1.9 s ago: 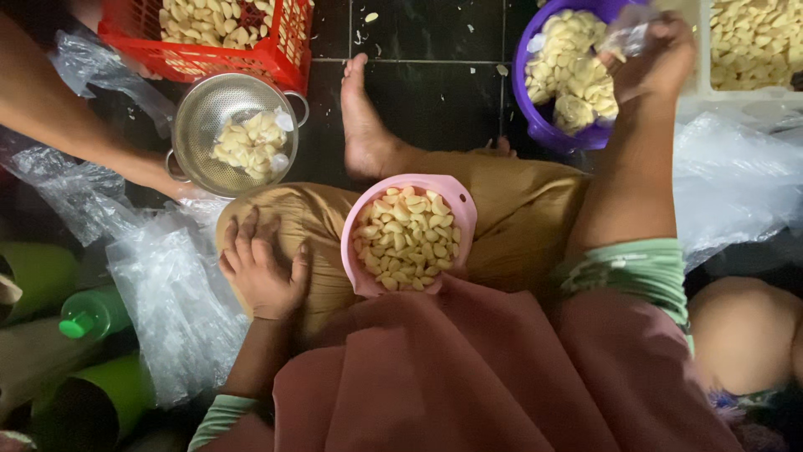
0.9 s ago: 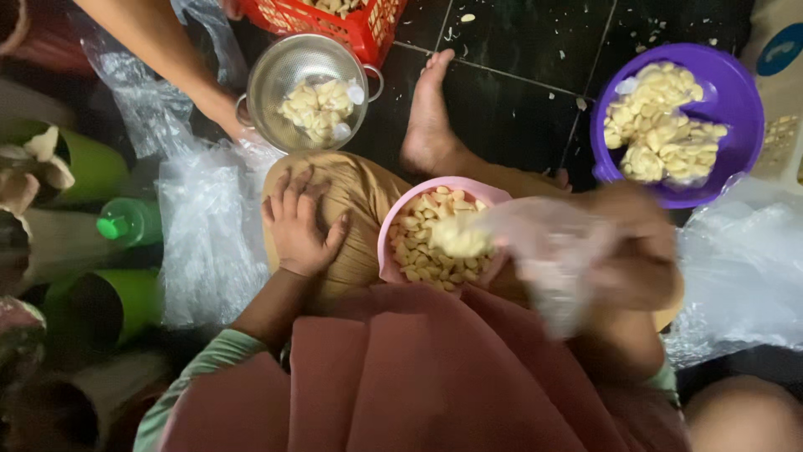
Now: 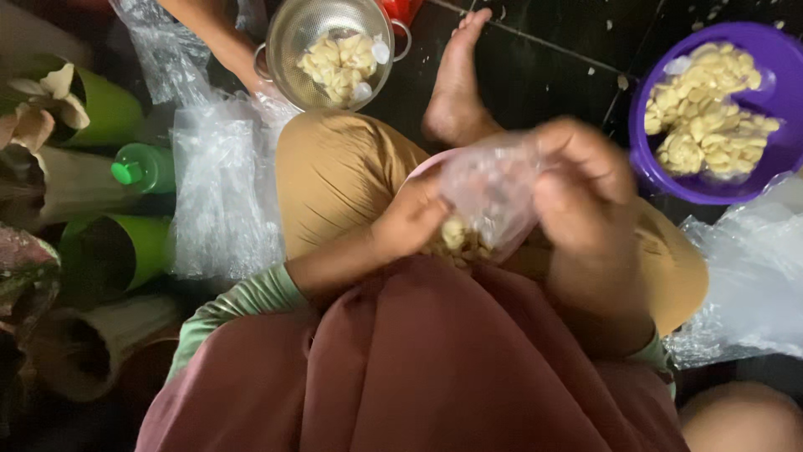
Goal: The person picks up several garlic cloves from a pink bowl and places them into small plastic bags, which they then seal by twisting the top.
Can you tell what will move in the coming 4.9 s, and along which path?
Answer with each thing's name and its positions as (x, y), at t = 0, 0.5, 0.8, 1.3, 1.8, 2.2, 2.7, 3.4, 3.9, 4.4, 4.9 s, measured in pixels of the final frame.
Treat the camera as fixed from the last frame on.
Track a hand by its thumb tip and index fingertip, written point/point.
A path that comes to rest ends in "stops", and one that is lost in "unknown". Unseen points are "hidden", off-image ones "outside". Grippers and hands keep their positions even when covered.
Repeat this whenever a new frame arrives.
clear plastic bag of garlic: (483, 198) (504, 175) (481, 137) (514, 121) (494, 134) (517, 175) (557, 211) (511, 214) (625, 268) (606, 270) (494, 245)
left hand: (452, 213)/(469, 206) (448, 186)/(477, 143) (442, 146)/(458, 159) (475, 126)/(497, 124) (503, 151)/(502, 108) (496, 154)/(498, 157) (497, 223)/(497, 232) (410, 192)/(414, 165) (429, 197)/(423, 161) (442, 181)/(445, 152) (466, 241)/(477, 201)
right hand: (526, 189)/(516, 153) (480, 176)/(486, 167) (522, 123)/(510, 146) (521, 167)/(525, 107) (522, 143)/(515, 162) (580, 155)/(556, 161) (683, 202)/(671, 176) (599, 273)/(571, 230) (703, 335)/(710, 288) (601, 306)/(653, 283) (494, 280)/(537, 227)

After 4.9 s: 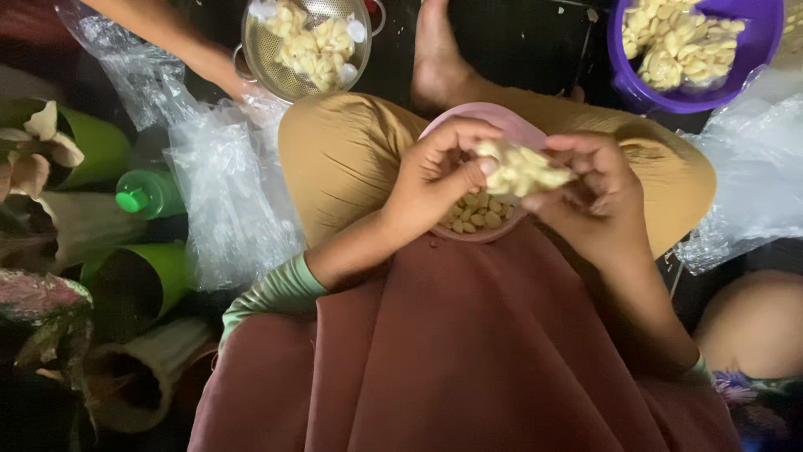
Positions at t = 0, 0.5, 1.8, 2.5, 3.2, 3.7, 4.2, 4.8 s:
clear plastic bag of garlic: (521, 171) (527, 185) (369, 102) hidden hidden hidden hidden hidden
clear plastic bag of garlic: (662, 69) (662, 69) (662, 69) (662, 69) (669, 56) (603, 101) (492, 179) (484, 176)
left hand: (497, 169)/(500, 130) (482, 169)/(482, 166) (336, 157)/(345, 139) (294, 198)/(250, 179) (183, 151)/(174, 135) (467, 154)/(480, 113) (473, 177)/(477, 160) (459, 168)/(453, 160)
right hand: (524, 209)/(555, 148) (574, 201)/(571, 175) (655, 113)/(646, 66) (695, 63)/(703, 61) (665, 46)/(680, 48) (646, 122)/(657, 94) (509, 203)/(504, 154) (473, 200)/(488, 141)

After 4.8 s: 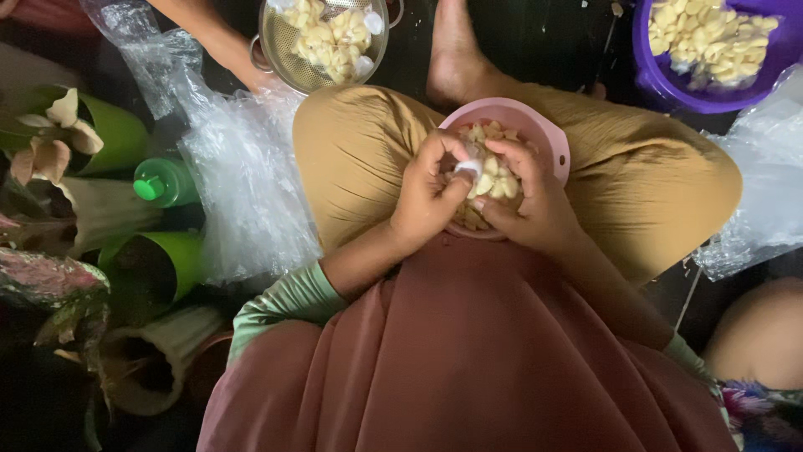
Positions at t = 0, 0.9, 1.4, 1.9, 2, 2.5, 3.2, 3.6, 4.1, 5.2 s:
clear plastic bag of garlic: (492, 180) (505, 178) (522, 176) (532, 162) (532, 158) (531, 169) (533, 146) (534, 186) (523, 173) (531, 179)
left hand: (467, 170)/(461, 162) (503, 177)/(502, 165) (495, 188)/(491, 182) (511, 179)/(500, 179) (507, 175)/(495, 182) (524, 193)/(504, 173) (496, 141)/(502, 139) (525, 179)/(511, 176) (532, 180)/(534, 167) (535, 216)/(541, 162)
right hand: (480, 203)/(497, 144) (508, 182)/(525, 178) (557, 157)/(559, 158) (621, 156)/(615, 165) (621, 162)/(612, 164) (558, 159)/(554, 155) (626, 146)/(644, 146) (598, 166)/(580, 168) (528, 166)/(518, 165) (550, 132)/(541, 106)

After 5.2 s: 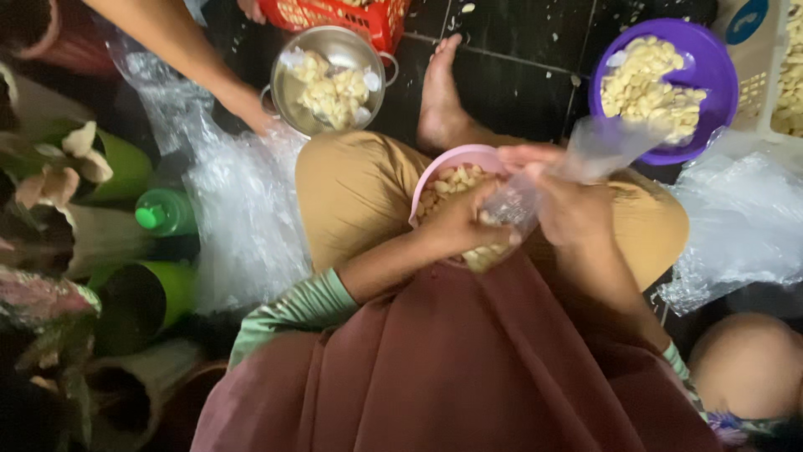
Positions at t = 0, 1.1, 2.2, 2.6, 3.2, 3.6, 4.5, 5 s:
clear plastic bag of garlic: (512, 211) (499, 192) (604, 238) (513, 215) (502, 201) (512, 211) (517, 189) (224, 199)
left hand: (517, 243)/(520, 197) (484, 219)/(491, 207) (454, 254)/(487, 222) (489, 223)/(497, 186) (475, 188)/(477, 183) (479, 200)/(473, 206) (474, 200)/(482, 181) (222, 199)/(233, 220)
right hand: (526, 169)/(518, 149) (681, 133)/(658, 120) (631, 276)/(640, 221) (503, 238)/(515, 186) (543, 208)/(542, 198) (569, 210)/(576, 212) (619, 171)/(564, 190) (455, 233)/(452, 195)

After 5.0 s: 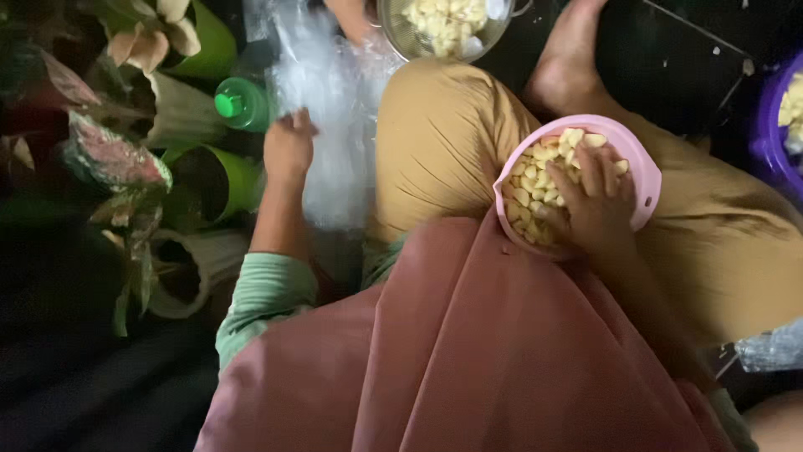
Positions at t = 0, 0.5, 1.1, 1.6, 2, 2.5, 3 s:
knotted plastic bag of garlic: outside outside outside outside outside (728, 199) (638, 198)
left hand: (306, 106)/(310, 132) (309, 108)/(274, 97) (463, 168)/(444, 179) (458, 161)/(447, 177) (557, 145)/(568, 140) (646, 198)/(677, 164) (596, 158)/(602, 143)
right hand: (540, 212)/(551, 169) (615, 196)/(605, 164) outside outside outside (631, 213)/(665, 196) (596, 213)/(633, 203)

